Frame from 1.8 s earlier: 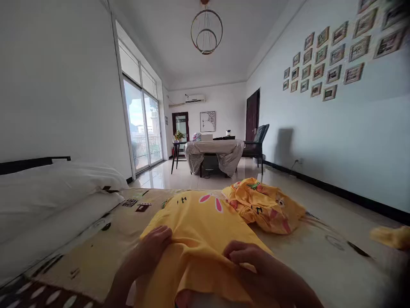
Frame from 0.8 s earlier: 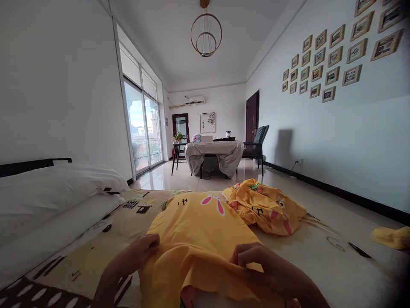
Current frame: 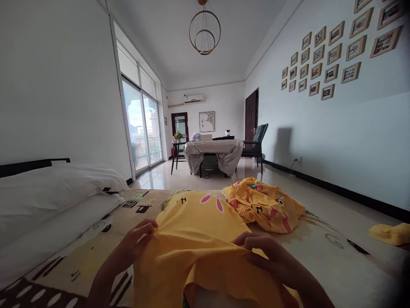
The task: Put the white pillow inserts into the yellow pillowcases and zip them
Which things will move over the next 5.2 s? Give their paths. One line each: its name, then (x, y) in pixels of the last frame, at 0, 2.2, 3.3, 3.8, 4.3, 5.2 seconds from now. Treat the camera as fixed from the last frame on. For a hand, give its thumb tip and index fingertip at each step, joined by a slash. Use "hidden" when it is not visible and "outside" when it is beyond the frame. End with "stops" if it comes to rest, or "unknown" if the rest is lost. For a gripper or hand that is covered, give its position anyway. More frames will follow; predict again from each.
yellow printed pillowcase: (197, 241) (197, 239) (197, 239) (199, 237) (201, 227) (202, 219)
left hand: (155, 231)/(152, 240) (148, 232)/(147, 236) (158, 285)/(159, 291) (147, 272)/(157, 267) (122, 240)/(128, 232) (157, 217)/(147, 202)
right hand: (246, 254)/(242, 252) (246, 233)/(247, 239) (250, 278)/(242, 270) (267, 270)/(258, 272) (293, 227)/(290, 223) (245, 220)/(248, 205)

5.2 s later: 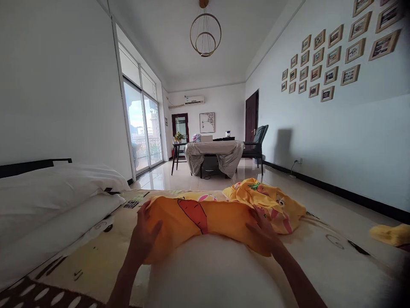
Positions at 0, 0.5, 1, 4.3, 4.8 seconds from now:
yellow printed pillowcase: (204, 219) (201, 216) (201, 217) (193, 209) (193, 209)
white pillow insert: (215, 274) (215, 274) (215, 274) (210, 255) (229, 251)
left hand: (160, 216)/(150, 201) (154, 222)/(150, 218) (159, 233)/(158, 238) (194, 305)/(203, 292) unknown
right hand: (246, 220)/(249, 205) (244, 229)/(246, 229) (255, 233)/(254, 230) (259, 220)/(256, 231) (286, 213)/(278, 216)

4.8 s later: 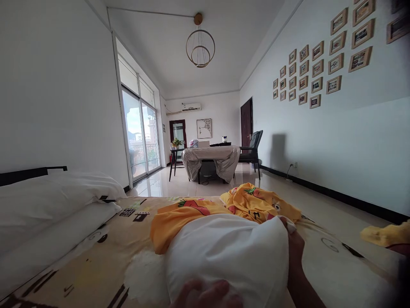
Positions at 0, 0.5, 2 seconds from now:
white pillow insert: (225, 258) (226, 255) (199, 255)
right hand: (278, 217)/(272, 221) (270, 215)/(266, 220) (208, 289)/(218, 302)

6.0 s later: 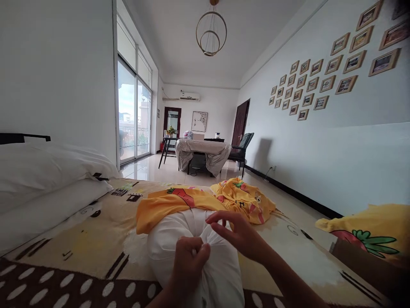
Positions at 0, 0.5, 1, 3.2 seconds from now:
white pillow insert: (193, 248) (195, 235) (200, 238) (215, 275)
left hand: (206, 243)/(193, 260) (202, 245)/(193, 255) (203, 251)/(196, 256) (197, 234)/(199, 236)

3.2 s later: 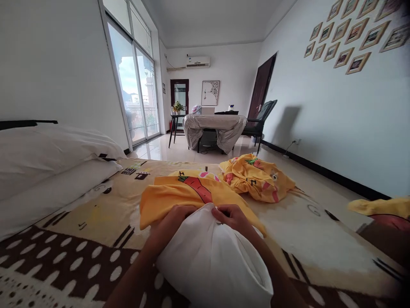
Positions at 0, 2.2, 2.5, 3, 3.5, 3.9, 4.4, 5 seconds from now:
yellow printed pillowcase: (192, 193) (185, 193) (185, 191) (182, 188) (181, 182) (186, 187) (186, 199) (181, 193)
white pillow insert: (213, 258) (199, 265) (185, 264) (227, 245) (217, 203) (218, 244) outside (221, 261)
left hand: (195, 216)/(199, 217) (190, 205)/(193, 203) (176, 200)/(183, 199) (176, 206)/(184, 206) (178, 199)/(183, 193) (187, 201)/(188, 202) (195, 223)/(195, 228) (188, 203)/(190, 207)
right hand: (211, 210)/(223, 221) (189, 248)/(190, 250) (191, 262)/(195, 262) (223, 196)/(227, 200) (205, 169)/(208, 170) (205, 209)/(205, 209) (235, 218)/(255, 237) (195, 203)/(197, 206)

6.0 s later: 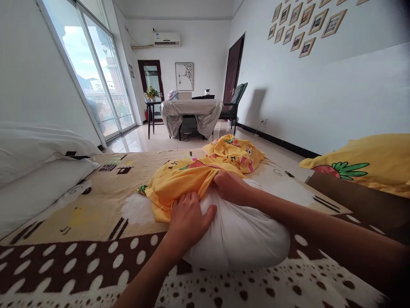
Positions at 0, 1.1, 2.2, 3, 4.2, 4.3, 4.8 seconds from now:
yellow printed pillowcase: (186, 180) (185, 183) (187, 180) (203, 163) (196, 172) (199, 171) (203, 173)
white pillow insert: (234, 231) (260, 222) (257, 203) (253, 207) (266, 202) (267, 202) (263, 208)
left hand: (210, 205)/(199, 203) (207, 202)/(207, 212) (216, 206)/(218, 205) (212, 201)/(208, 184) (205, 205)/(210, 207) (210, 209)/(216, 204) (200, 196)/(202, 200)

